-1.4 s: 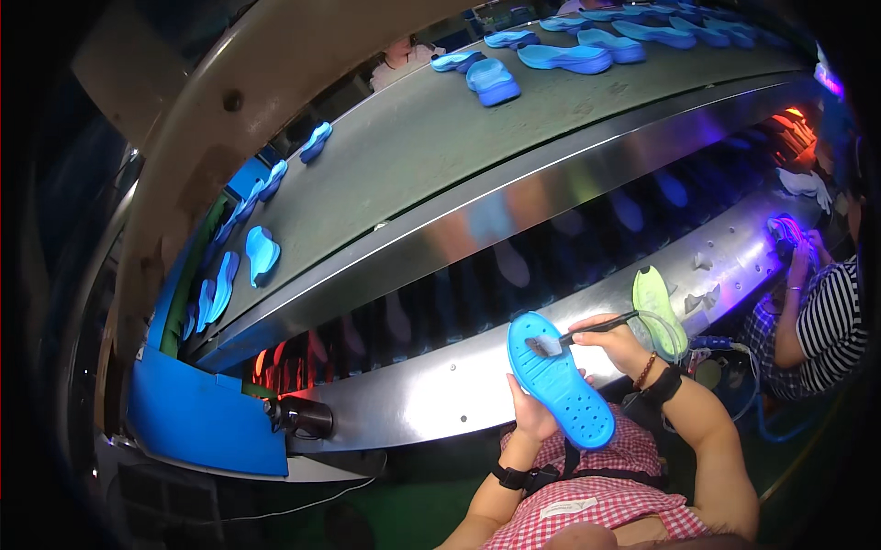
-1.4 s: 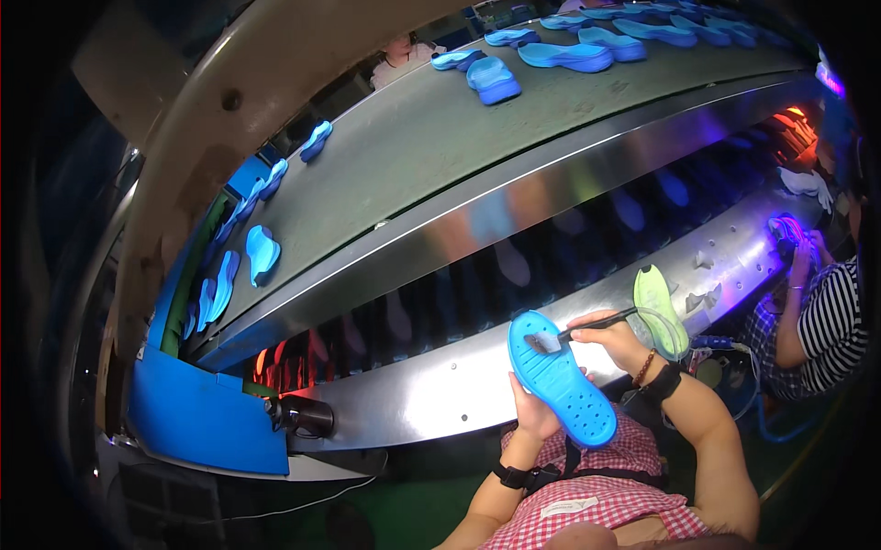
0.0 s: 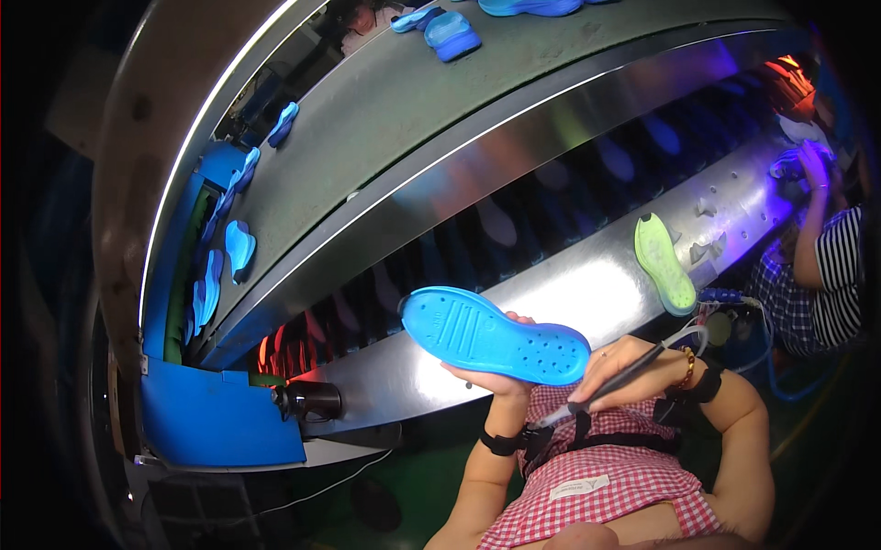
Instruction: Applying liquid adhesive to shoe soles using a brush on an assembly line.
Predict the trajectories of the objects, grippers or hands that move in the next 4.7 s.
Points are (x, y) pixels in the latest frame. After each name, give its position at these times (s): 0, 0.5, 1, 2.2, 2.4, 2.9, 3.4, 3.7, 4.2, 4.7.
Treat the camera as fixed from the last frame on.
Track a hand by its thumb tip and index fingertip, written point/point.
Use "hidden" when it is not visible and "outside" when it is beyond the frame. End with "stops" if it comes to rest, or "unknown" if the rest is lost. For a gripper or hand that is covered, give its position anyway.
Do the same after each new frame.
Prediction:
black-handled glue brush: (603, 389) (609, 366) (615, 361) (656, 346) (646, 337) (609, 319) (606, 330) (619, 337) (627, 322) (630, 312)
blue shoe sole: (493, 340) (473, 335) (524, 276) (576, 325) (568, 328) (564, 339) (549, 322) (529, 312) (521, 306) (533, 287)
left hand: (443, 362)/(486, 306) (414, 364)/(466, 304) (488, 342)/(543, 305) (515, 342)/(547, 331) (491, 361)/(518, 343) (505, 334)/(562, 302) (485, 328)/(528, 289) (462, 330)/(507, 281) (446, 328)/(493, 270) (479, 329)/(515, 275)
right hand: (591, 398)/(575, 386) (599, 385)/(584, 373) (601, 381)/(584, 367) (650, 360)/(633, 349) (643, 352)/(626, 343) (598, 330)/(591, 320) (599, 348)/(587, 334) (612, 356)/(600, 344) (624, 339)/(612, 328) (622, 324)/(609, 315)

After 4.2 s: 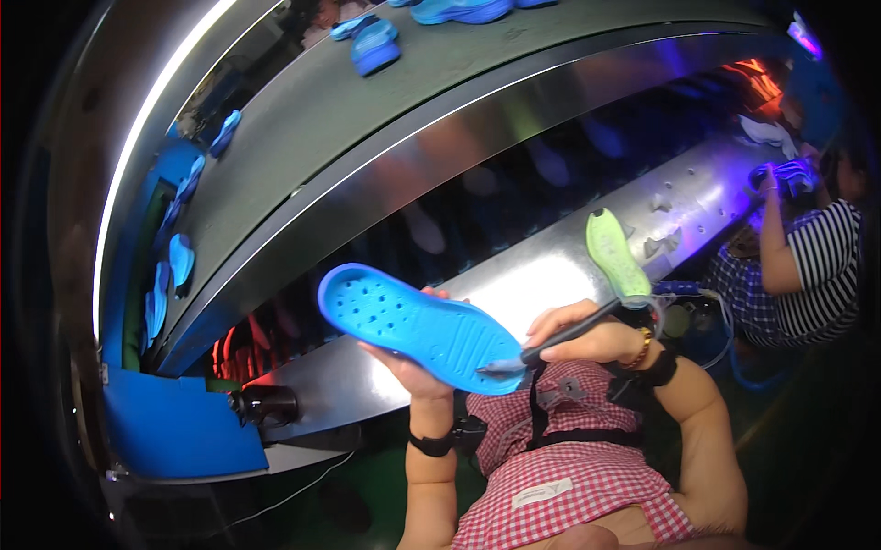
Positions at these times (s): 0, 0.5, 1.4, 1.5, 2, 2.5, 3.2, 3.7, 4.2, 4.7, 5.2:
black-handled glue brush: (551, 341) (553, 331) (558, 337) (565, 357) (579, 375) (609, 349) (581, 255) (593, 273) (612, 262) stops
blue shoe sole: (420, 327) (425, 311) (461, 273) (466, 268) (539, 304) (531, 331) (523, 297) (303, 260) (196, 241) stops
left hand: (356, 345)/(404, 286) (385, 348)/(425, 291) (424, 331)/(473, 289) (427, 325)/(476, 289) (480, 318)/(514, 309) (494, 332)/(513, 332) (491, 316)/(521, 305) (271, 324)/(312, 280) (358, 180)/(335, 175) (357, 187)/(342, 176) (357, 190)/(345, 178)
right hand: (547, 360)/(533, 347) (543, 343)/(529, 333) (551, 352)/(539, 338) (555, 375)/(539, 366) (577, 386)/(556, 387) (600, 355)/(578, 358) (574, 258)/(565, 250) (604, 275)/(589, 268) (619, 261)/(610, 255) stops

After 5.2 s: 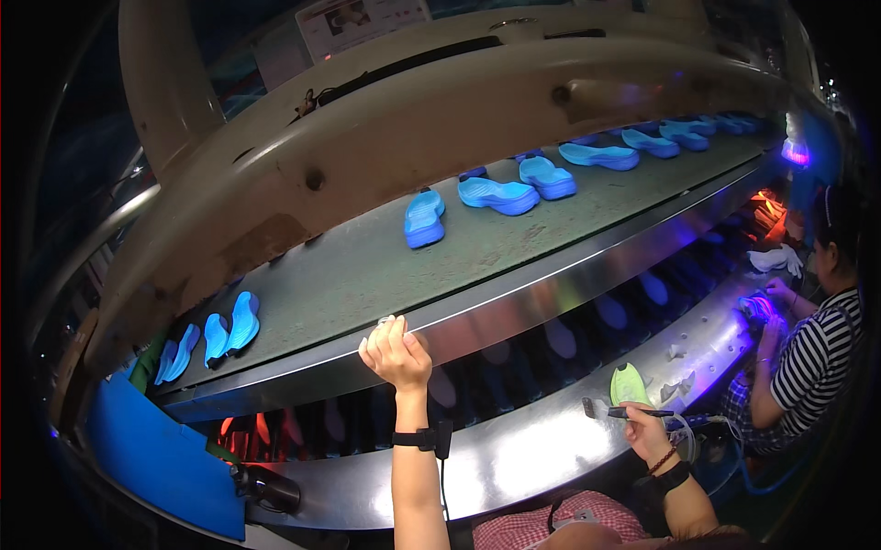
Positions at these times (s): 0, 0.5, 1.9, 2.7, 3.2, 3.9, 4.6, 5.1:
black-handled glue brush: (625, 412) (641, 409) (646, 410) (650, 416) (650, 416) (644, 423) (645, 404) (577, 411)
blue shoe sole: (424, 219) (424, 219) (424, 219) (424, 219) (424, 219) (428, 228) (511, 425) (564, 446)
left hand: (408, 333)/(398, 319) (407, 334)/(401, 321) (408, 333)/(402, 321) (391, 290)/(391, 299) (412, 269)/(397, 238) (417, 278)/(400, 251) (465, 454)/(508, 423) (502, 451)/(563, 428)
right hand: (630, 410)/(623, 406) (645, 405)/(639, 401) (650, 409)/(644, 406) (653, 415)/(647, 411) (651, 414)/(647, 410) (644, 421)/(639, 418) (644, 410)/(641, 397) (575, 419)/(569, 410)

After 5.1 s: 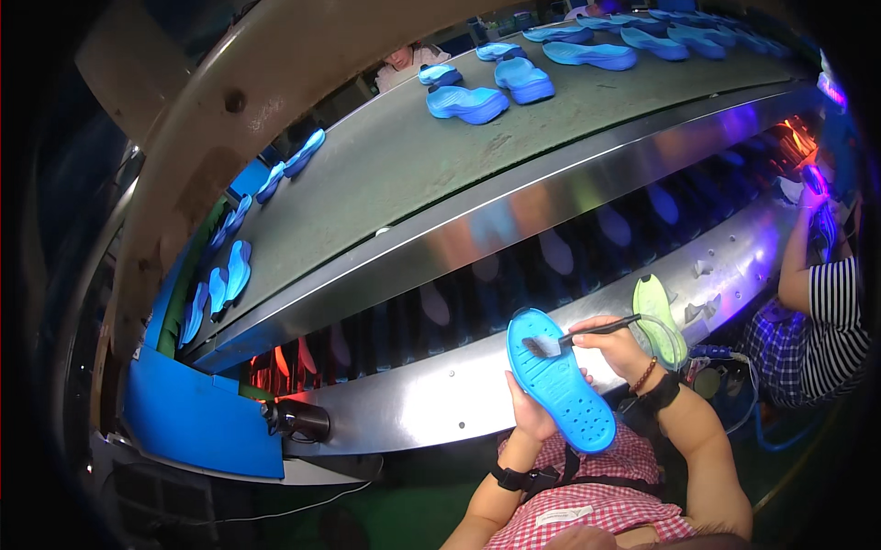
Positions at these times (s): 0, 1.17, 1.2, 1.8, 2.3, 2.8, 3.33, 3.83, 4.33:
black-handled glue brush: (581, 334) (590, 403) (590, 407) (612, 395) (590, 379) (617, 411) (634, 391) (592, 373) (593, 383)
blue shoe sole: (559, 381) (530, 370) (525, 368) (481, 368) (497, 317) (578, 353) (564, 371) (522, 369) (519, 372)
left hand: (500, 374)/(566, 351) (480, 370)/(537, 343) (479, 370)/(539, 343) (418, 395)/(473, 341) (459, 382)/(505, 334) (527, 369)/(555, 363) (512, 380)/(537, 375) (465, 361)/(518, 335) (450, 372)/(504, 337)
right hand: (578, 343)/(572, 331) (577, 412)/(566, 404) (579, 425)/(567, 417) (595, 418)/(587, 406) (584, 393)/(573, 379) (606, 423)/(589, 418) (627, 403)/(611, 396) (586, 388)/(578, 374) (577, 408)/(570, 395)

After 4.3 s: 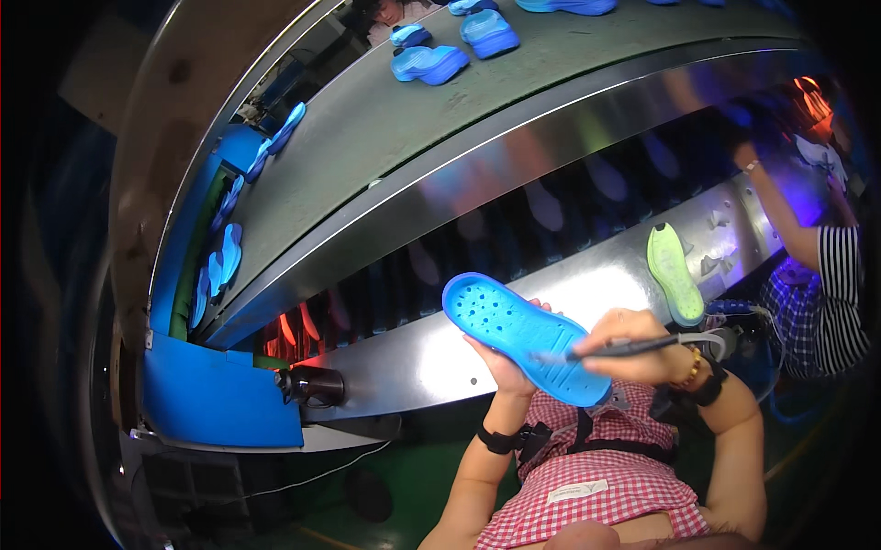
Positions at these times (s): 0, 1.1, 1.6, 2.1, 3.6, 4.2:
black-handled glue brush: (608, 351) (600, 355) (608, 337) (611, 359) (597, 328) (592, 311)
blue shoe sole: (524, 338) (511, 285) (505, 271) (575, 287) (559, 296) (560, 309)
left hand: (456, 336)/(512, 295) (472, 336)/(519, 291) (473, 326)/(512, 287) (511, 307)/(548, 293) (525, 321)/(552, 306) (544, 322)/(561, 308)
right hand: (591, 379)/(582, 364) (593, 373)/(581, 360) (596, 354)/(586, 336) (604, 374)/(590, 364) (592, 332)/(582, 325) (580, 309)/(581, 283)

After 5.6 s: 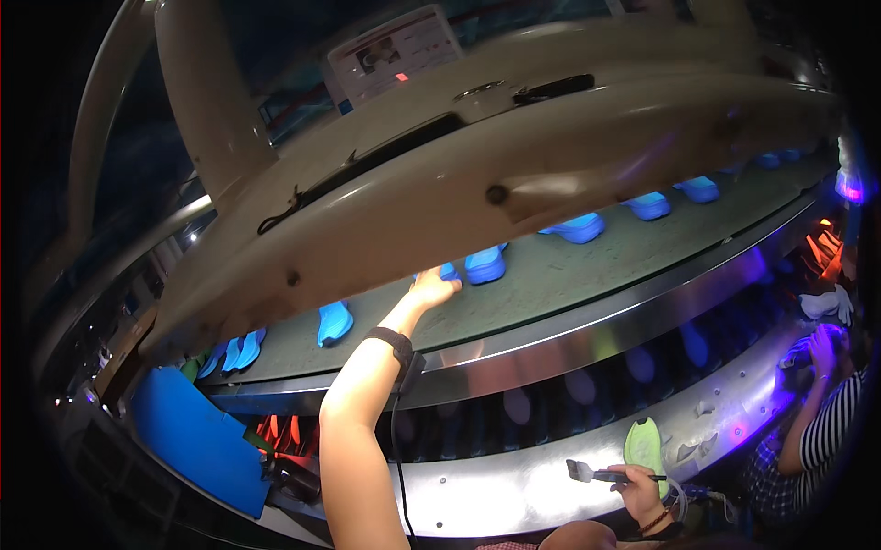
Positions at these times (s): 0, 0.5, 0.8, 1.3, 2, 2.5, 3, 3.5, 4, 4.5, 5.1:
black-handled glue brush: (613, 476) (615, 481) (614, 478) (601, 482) (554, 470) (553, 515) (543, 524) (549, 525) (560, 512) (554, 536) (589, 530)
blue shoe sole: (440, 274) (450, 280) (481, 293) (475, 483) (533, 512) (504, 501) (501, 497) (459, 486) (455, 481) (536, 467) (540, 507)
blue shoe sole: (485, 263) (516, 268) (537, 273) stops
left hand: (460, 283)/(437, 250) (492, 301)/(491, 277) (472, 327)/(459, 326) (438, 480)/(500, 472) (492, 495)/(549, 488) (460, 493)/(513, 479) (454, 489)/(510, 472) (412, 492)/(465, 461) (405, 490)/(462, 454) (482, 495)/(521, 481) (497, 504)/(527, 503)
right hand: (629, 471)/(610, 470) (631, 476)/(614, 475) (629, 474)/(611, 471) (599, 490)/(598, 476) (546, 478)/(544, 470) (540, 528)/(534, 516) (532, 538)/(520, 528) (542, 539)/(533, 527) (551, 523)/(544, 511) (548, 549)/(535, 539) (587, 539)/(569, 535)

